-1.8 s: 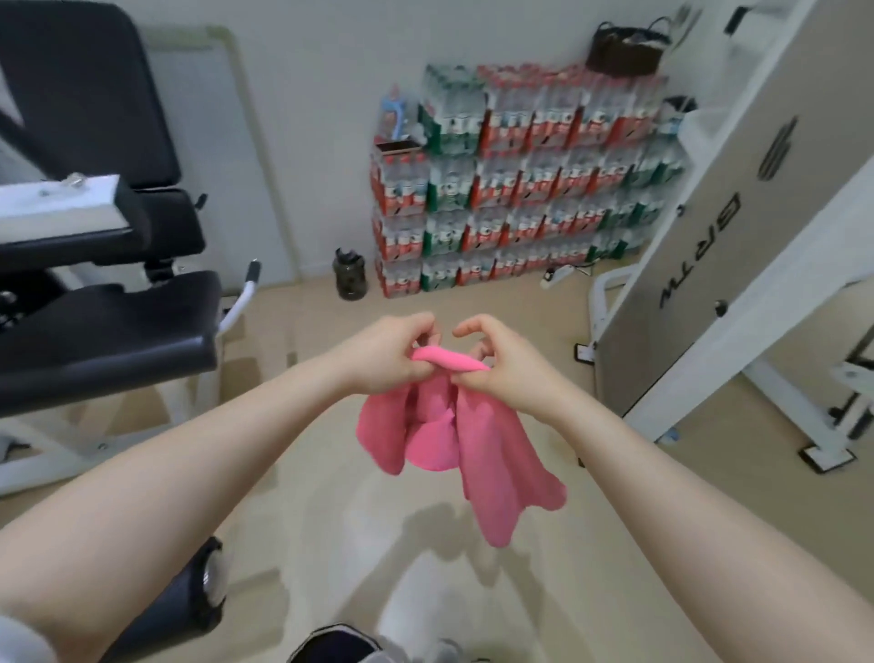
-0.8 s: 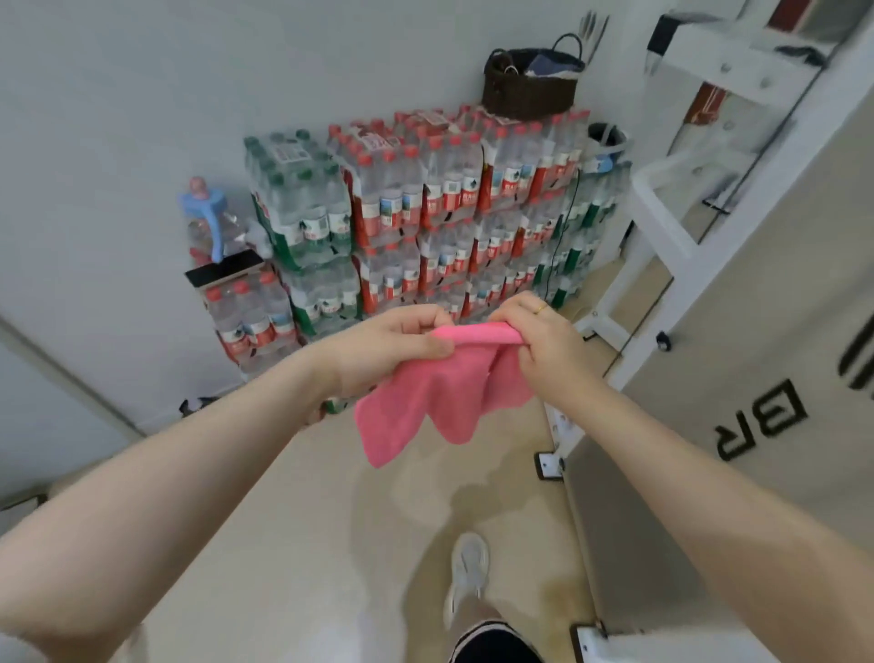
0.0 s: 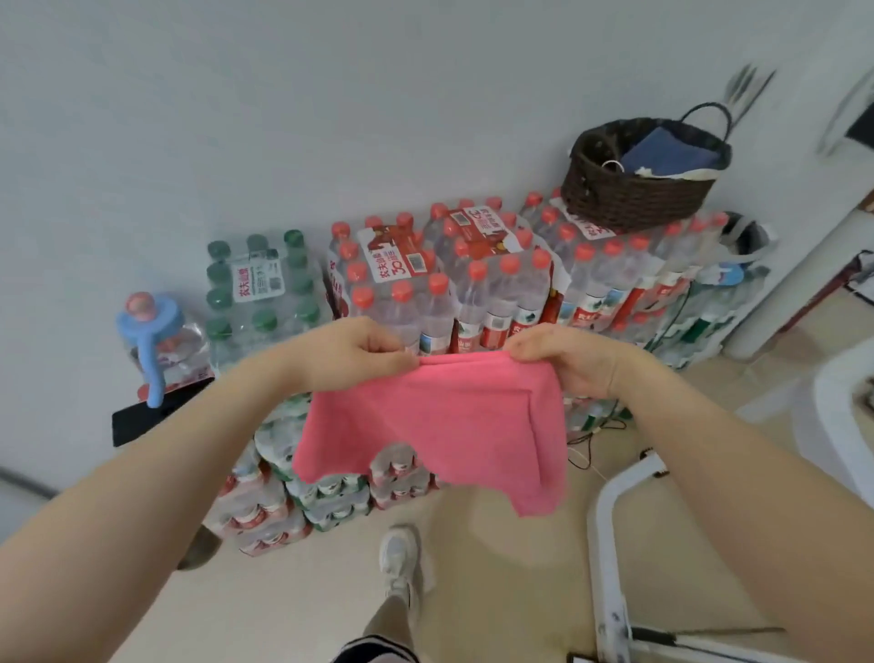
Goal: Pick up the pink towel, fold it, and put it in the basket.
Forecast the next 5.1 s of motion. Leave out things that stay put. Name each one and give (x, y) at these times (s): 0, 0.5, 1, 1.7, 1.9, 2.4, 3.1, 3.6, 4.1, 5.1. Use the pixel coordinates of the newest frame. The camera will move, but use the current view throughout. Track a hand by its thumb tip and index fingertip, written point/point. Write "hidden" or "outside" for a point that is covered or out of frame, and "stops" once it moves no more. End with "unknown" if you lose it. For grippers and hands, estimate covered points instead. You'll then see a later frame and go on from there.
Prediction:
pink towel: (444, 421) (391, 259) (399, 275) (444, 274) (436, 270) (420, 274) (349, 291) (371, 275) (363, 272) (386, 264)
left hand: (417, 353)/(374, 371) (341, 171)/(329, 165) (454, 223)/(440, 216) (461, 218)/(432, 206) (436, 211)/(417, 211) (313, 287)/(281, 284) (185, 291)/(197, 296) (267, 261)/(271, 259) (484, 275)/(489, 253) (493, 270)/(486, 250)
right hand: (495, 359)/(508, 371) (440, 192)/(444, 195) (447, 215)/(450, 224) (522, 189)/(521, 191) (479, 191)/(466, 184) (301, 238)/(284, 244) (219, 222)/(210, 214) (295, 237)/(289, 213) (542, 246)/(541, 242) (535, 272)/(524, 276)

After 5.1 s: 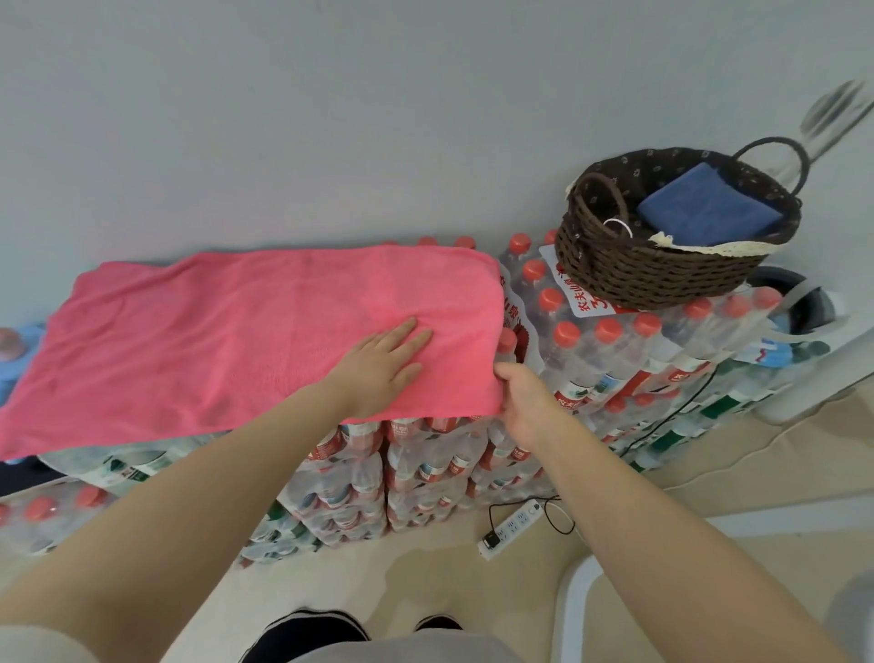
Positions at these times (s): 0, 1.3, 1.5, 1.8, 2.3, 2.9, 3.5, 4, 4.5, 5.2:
pink towel: (273, 342) (160, 340) (147, 334) (149, 332) (156, 332) (124, 337) (293, 506) (412, 596) (350, 398) (363, 332)
left hand: (424, 361)/(427, 323) (15, 398)/(25, 410) (36, 376)/(38, 369) (65, 354)/(65, 337) (58, 348)/(77, 349) (79, 338)/(72, 351) (61, 402)/(88, 418) (173, 520)/(174, 531) (198, 336)/(211, 336) (242, 237)/(249, 236)
right hand: (486, 365)/(471, 367) (81, 371)/(59, 359) (58, 364)/(34, 348) (59, 353)/(18, 343) (85, 367)/(63, 338) (163, 369)/(154, 331) (545, 438)/(525, 399) (529, 475)/(514, 465) (478, 310)/(465, 314) (433, 222)/(436, 211)

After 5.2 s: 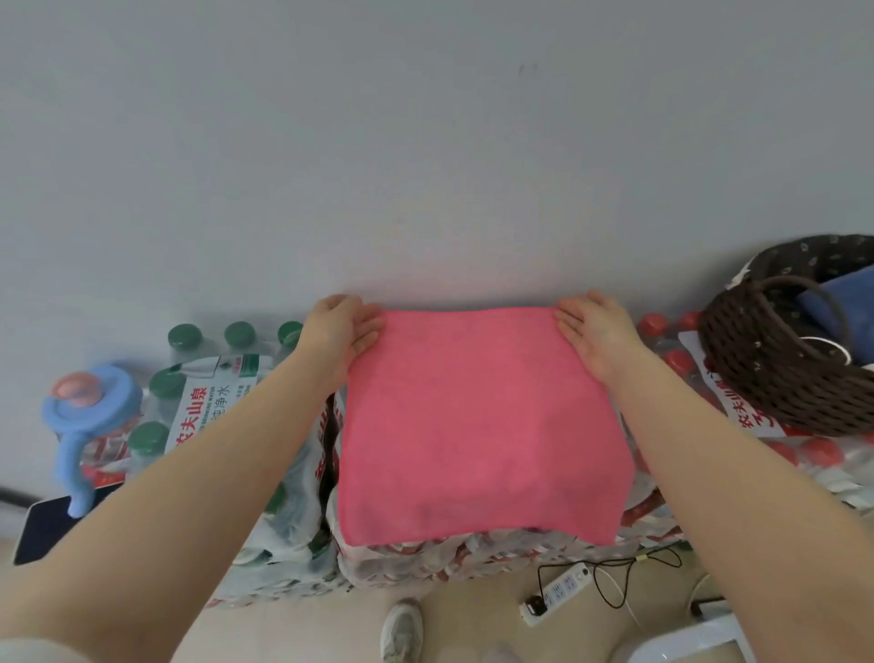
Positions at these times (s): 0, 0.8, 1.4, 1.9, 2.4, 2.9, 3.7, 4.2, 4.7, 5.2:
pink towel: (481, 424) (487, 439) (498, 455) (511, 494) (529, 499) (505, 423) (481, 390) (474, 388) (494, 388) (533, 379)
left hand: (357, 302)/(360, 297) (359, 529)/(358, 524) (386, 527)/(389, 520) (379, 577)/(367, 568) (373, 619)/(387, 558) (372, 396)/(395, 402) (374, 333)/(358, 329) (476, 422)/(459, 343) (511, 394)/(480, 328) (617, 427)/(592, 342)
right hand: (570, 301)/(573, 286) (602, 517)/(593, 495) (646, 523)/(642, 509) (688, 567)/(669, 573) (701, 536)/(711, 543) (642, 361)/(632, 371) (601, 327)/(604, 334) (489, 370)/(495, 330) (574, 356)/(589, 371) (638, 345)/(634, 351)

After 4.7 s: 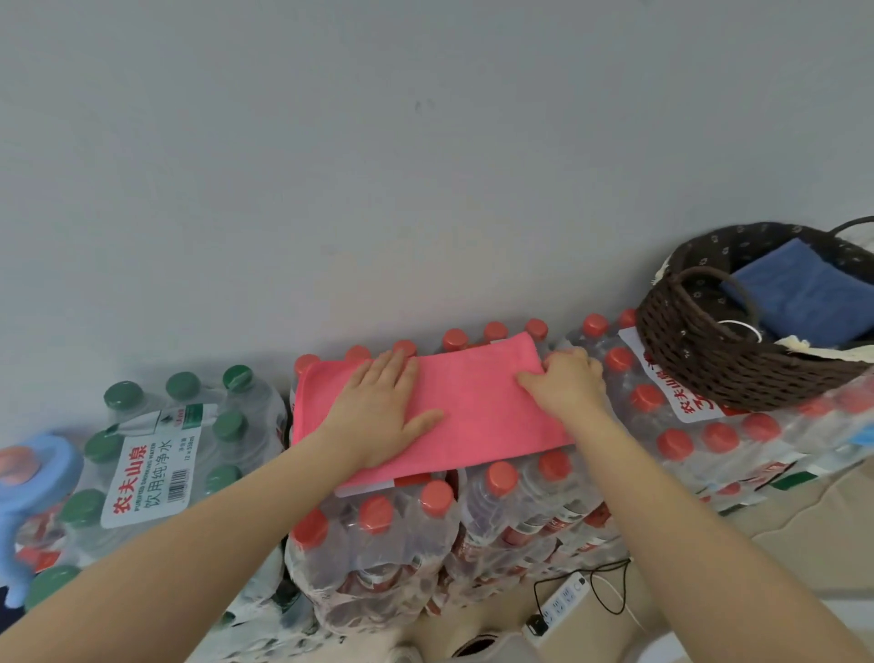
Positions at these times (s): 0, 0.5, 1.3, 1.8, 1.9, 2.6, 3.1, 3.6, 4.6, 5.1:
pink towel: (444, 407) (488, 391) (437, 405) (430, 411) (428, 412) (504, 404) (505, 393) (540, 373) (810, 285) (806, 293)
left hand: (451, 412)/(425, 350) (567, 430)/(536, 350) (403, 371)/(376, 353) (412, 358)/(401, 372) (411, 380)/(407, 386) (489, 355)/(503, 356) (505, 421)/(523, 366) (524, 349)/(529, 328) (778, 267)/(777, 260) (774, 300)/(758, 306)
right hand: (520, 365)/(537, 378) (575, 347)/(573, 353) (451, 368)/(457, 377) (448, 383)/(458, 335) (436, 386)/(456, 335) (497, 361)/(505, 364) (537, 423)/(514, 397) (528, 439)/(557, 352) (827, 298)/(862, 302) (822, 308)/(788, 312)

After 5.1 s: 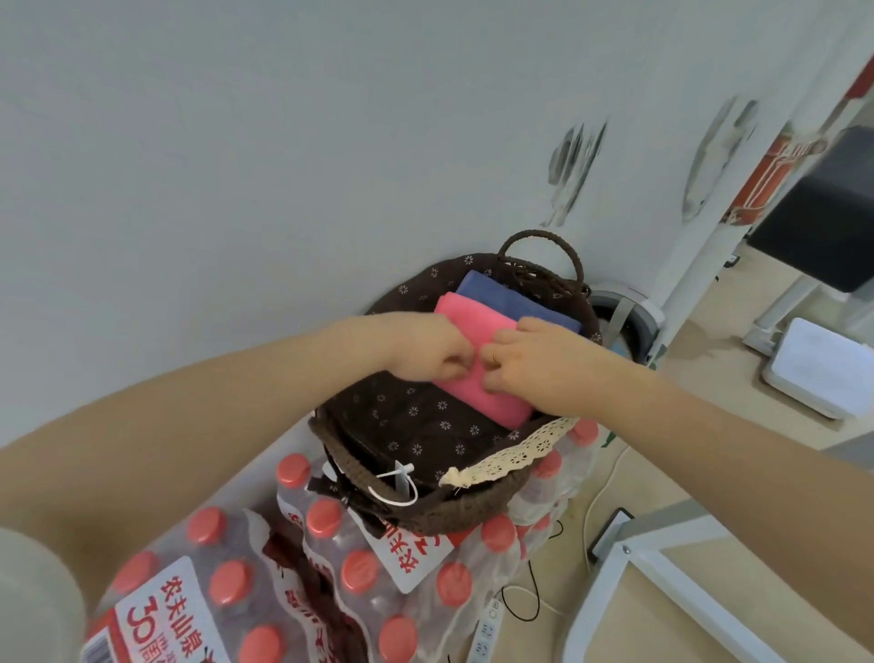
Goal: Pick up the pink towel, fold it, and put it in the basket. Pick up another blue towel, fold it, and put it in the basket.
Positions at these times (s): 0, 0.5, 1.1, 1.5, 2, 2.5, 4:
pink towel: (481, 358) (469, 369) (464, 398) stops
left hand: (465, 364)/(462, 366) (404, 360)/(433, 357) outside unknown
right hand: (503, 369)/(480, 378) (461, 357)/(454, 372) outside unknown

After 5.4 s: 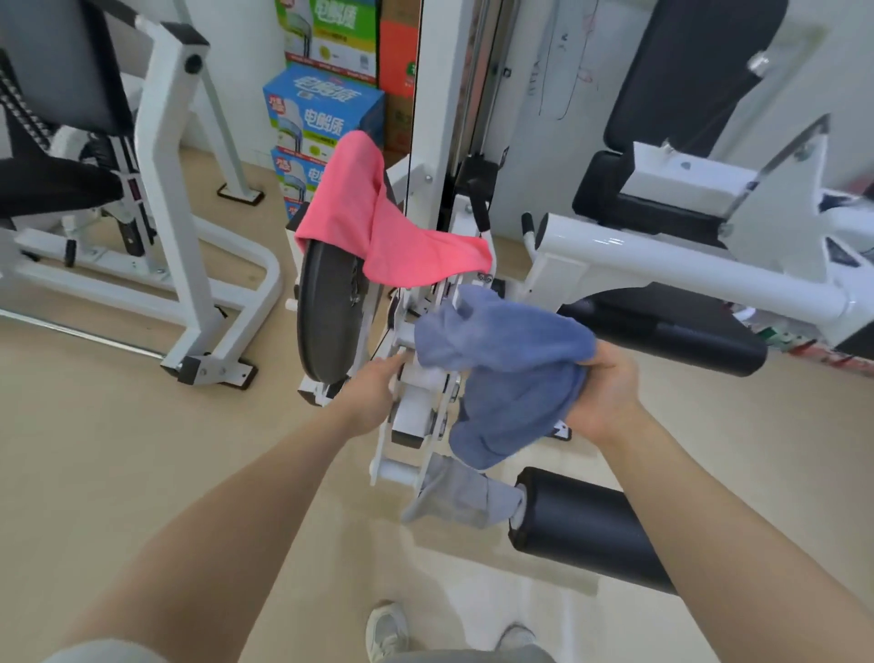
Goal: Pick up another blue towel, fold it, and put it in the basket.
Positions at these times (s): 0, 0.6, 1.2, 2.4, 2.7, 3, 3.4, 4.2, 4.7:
blue towel: (508, 366) (732, 549) outside outside outside outside outside outside outside
left hand: (382, 382)/(402, 346) outside outside outside outside outside outside outside outside
right hand: (566, 340)/(539, 334) outside outside outside outside outside outside outside outside

